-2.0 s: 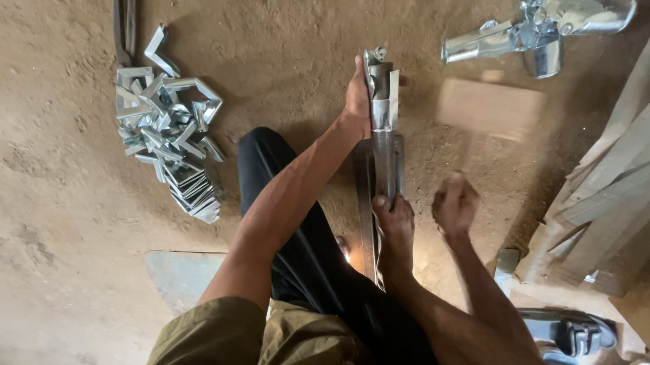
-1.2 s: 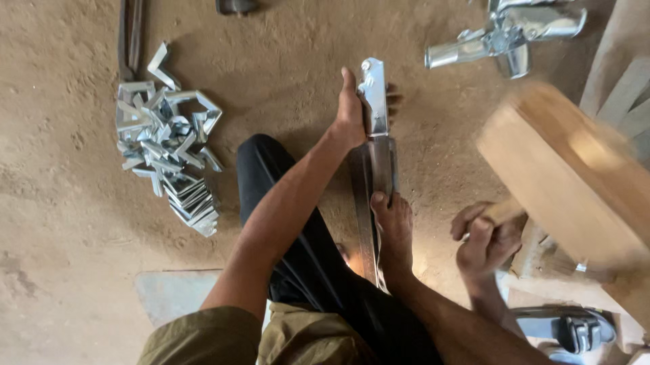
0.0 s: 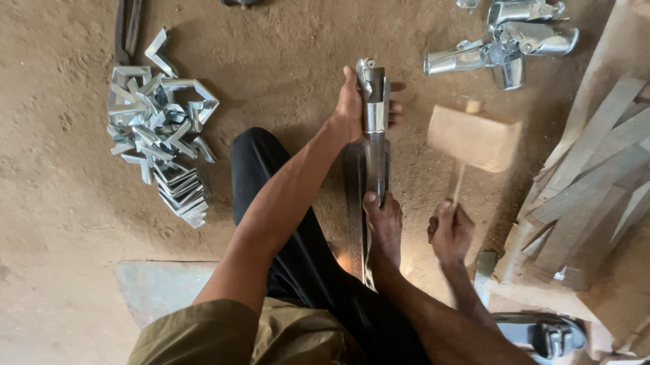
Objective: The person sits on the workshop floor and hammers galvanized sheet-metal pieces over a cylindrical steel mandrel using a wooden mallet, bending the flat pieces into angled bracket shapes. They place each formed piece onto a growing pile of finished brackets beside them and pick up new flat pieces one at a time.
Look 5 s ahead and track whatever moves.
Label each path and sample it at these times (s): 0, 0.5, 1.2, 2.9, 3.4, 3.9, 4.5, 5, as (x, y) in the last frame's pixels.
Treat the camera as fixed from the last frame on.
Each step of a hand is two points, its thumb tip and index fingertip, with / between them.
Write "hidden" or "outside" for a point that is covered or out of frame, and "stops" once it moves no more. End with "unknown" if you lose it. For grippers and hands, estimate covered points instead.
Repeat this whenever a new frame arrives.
wooden mallet: (473, 138) (432, 119) (454, 148) (451, 181) (451, 181) (449, 184) (438, 126) (449, 126)
galvanized sheet-metal piece: (374, 97) (376, 97) (391, 1) (462, 21) stops
stack of V-shaped metal blanks: (183, 194) (183, 194) (183, 194) hidden hidden (147, 181) (293, 86) (285, 83)
left hand: (344, 64)/(398, 83) (355, 68)/(389, 87) outside unknown
right hand: (451, 204)/(439, 216) (425, 189)/(419, 197) (423, 198)/(420, 212) (366, 166)/(377, 161) (375, 172)/(380, 168) (379, 179)/(387, 177) (415, 180)/(413, 192) (424, 189)/(424, 200)

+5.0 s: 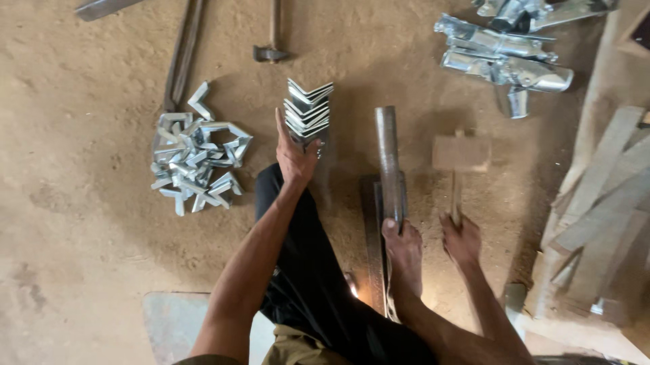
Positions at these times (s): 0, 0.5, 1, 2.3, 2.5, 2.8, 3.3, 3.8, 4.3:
wooden mallet: (461, 153) (454, 128) (423, 136) (480, 158) (451, 141) (459, 197) (467, 170) (442, 173) (526, 209)
galvanized sheet-metal piece: hidden (382, 164) (379, 164) (378, 151) (374, 153) (377, 101) (383, 142) (383, 141) (378, 146)
left hand: (320, 143)/(278, 108) (398, 152)/(358, 107) (347, 100)/(354, 121) (356, 83)/(403, 109) (372, 102)/(379, 108) (393, 146)/(392, 113) (354, 116)/(360, 123) (347, 118)/(375, 139) (354, 115)/(394, 132)
right hand: (441, 215)/(442, 226) (458, 198)/(453, 201) (436, 193)/(435, 201) (471, 204)/(463, 201) (447, 195)/(435, 219) (454, 246)/(442, 268) (459, 227)/(449, 246) (451, 234)/(451, 252) (480, 242)/(451, 237)

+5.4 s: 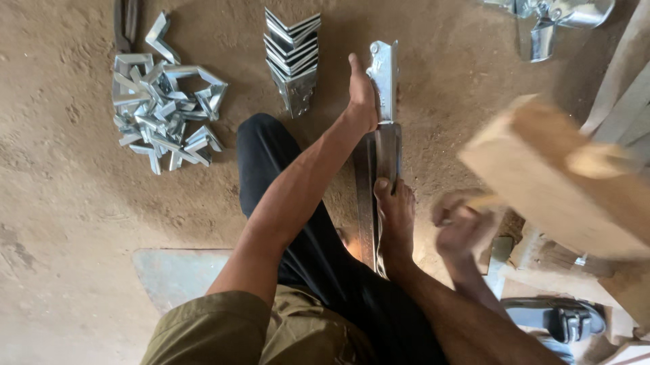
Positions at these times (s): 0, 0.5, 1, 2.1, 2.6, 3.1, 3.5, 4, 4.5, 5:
wooden mallet: (564, 182) (549, 193) (458, 130) (429, 131) (431, 140) (456, 125) (496, 79) (466, 74) (550, 123) (451, 105)
galvanized sheet-metal piece: (383, 81) (382, 82) (381, 83) (471, 2) (433, 269) stops
galvanized sheet-metal piece: hidden hidden hidden hidden hidden (268, 85) (387, 118) (377, 113) (369, 110) (370, 101)
left hand: (353, 47)/(401, 68) (351, 59)/(382, 78) (354, 54)/(402, 75) outside (310, 85)/(250, 48) (289, 90)/(214, 42) (406, 78)/(371, 59) (337, 41)/(346, 70) (338, 30)/(368, 57) (353, 17)/(403, 48)
right hand: (466, 201)/(449, 203) (471, 213)/(468, 207) (444, 194)/(436, 210) (425, 189)/(427, 204) (429, 194)/(431, 211) (446, 196)/(442, 211) (478, 177)/(462, 184) (455, 162)/(446, 171) (471, 160)/(454, 171) (430, 146)/(427, 163)

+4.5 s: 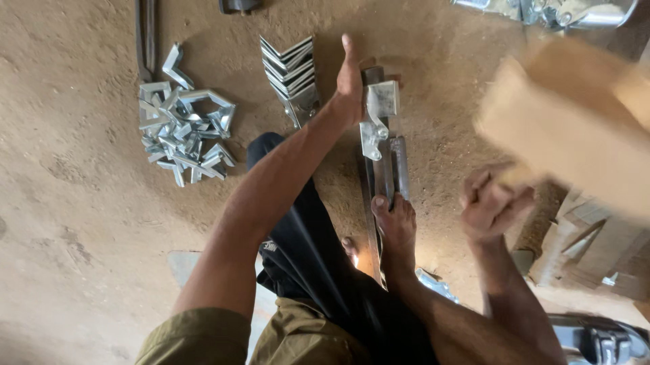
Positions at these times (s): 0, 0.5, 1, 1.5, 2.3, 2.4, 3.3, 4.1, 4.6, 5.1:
wooden mallet: (574, 127) (465, 107) (464, 80) (494, 149) (489, 182) (474, 126) (452, 107) (455, 118) (477, 135) (648, 171)
galvanized sheet-metal piece: (379, 116) (379, 108) (384, 106) (384, 87) (392, 91) stops
left hand: (341, 40)/(377, 61) (354, 27)/(411, 50) (341, 34)/(390, 46) (398, 163)/(406, 103) (343, 68)/(370, 86) (342, 69)/(376, 90) (358, 55)/(416, 71) (363, 67)/(394, 79) (363, 65)/(386, 78) (364, 61)/(419, 79)
right hand: (484, 168)/(467, 179) (441, 152)/(441, 169) (458, 161)/(445, 177) (477, 210)/(465, 229) (469, 208)/(462, 219) (468, 204)/(459, 217) (445, 171)/(439, 189) (454, 198)/(440, 212) (455, 201)/(450, 211) (519, 250)/(497, 249)

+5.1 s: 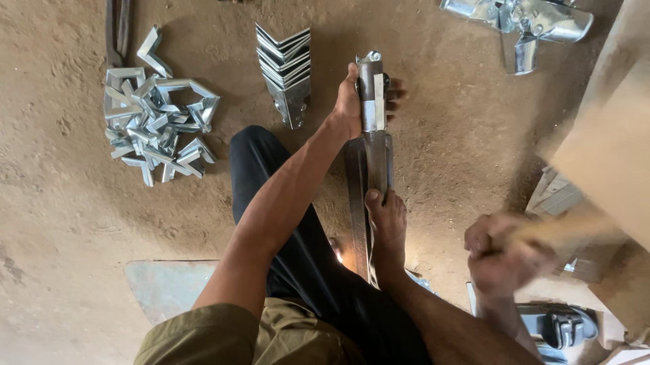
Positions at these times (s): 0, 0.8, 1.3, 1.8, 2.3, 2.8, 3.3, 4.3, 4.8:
wooden mallet: (609, 162) (426, 127) (421, 149) (463, 103) (431, 80) (520, 86) (409, 79) (467, 151) (538, 175)
galvanized sheet-metal piece: (372, 92) (375, 24) (404, 147) (430, 262) stops
galvanized sheet-metal piece: hidden hidden hidden (376, 122) (372, 118) (367, 111) (365, 100) (367, 82) (375, 82)
left hand: (350, 63)/(402, 83) outside/(387, 11) (306, 78)/(237, 51) (393, 94)/(352, 64) (334, 44)/(348, 75) (338, 29)/(371, 56) (345, 19)/(404, 44) (402, 142)/(393, 85) (334, 59)/(336, 70)
right hand: (503, 238)/(483, 238) (420, 192)/(418, 206) (417, 204)/(417, 220) (454, 184)/(445, 189) (447, 161)/(438, 173) (458, 160)/(444, 170) (432, 143)/(420, 163) (451, 205)/(441, 226) (464, 222)/(448, 230)

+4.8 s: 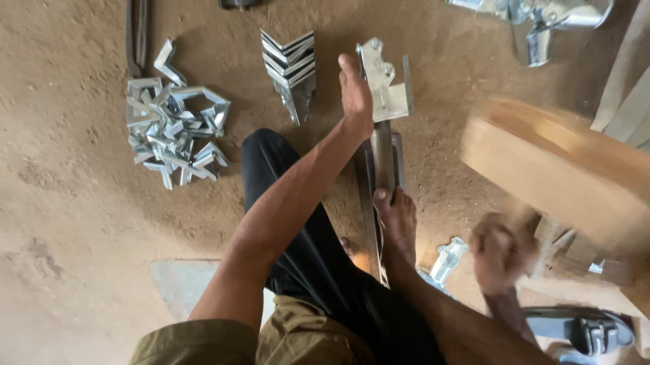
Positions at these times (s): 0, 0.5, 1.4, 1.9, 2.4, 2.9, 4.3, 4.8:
wooden mallet: (559, 172) (575, 222) (474, 104) (571, 184) (628, 285) (450, 135) (425, 159) (445, 146)
galvanized sheet-metal piece: (385, 81) (383, 92) (379, 91) (381, 92) (383, 92) (380, 91) (478, 224) (478, 224)
left hand: (342, 60)/(345, 70) (341, 60)/(361, 84) (352, 65)/(397, 77) (350, 63)/(393, 77) (355, 67)/(378, 79) (349, 64)/(393, 79) (381, 87)/(357, 56) (295, 102)/(257, 71)
right hand: (478, 223)/(462, 231) (468, 212)/(460, 217) (457, 171)/(450, 191) (463, 214)/(448, 213) (492, 240)/(469, 227) (439, 201)/(435, 215) (423, 212)/(423, 224) (439, 207)/(437, 224)

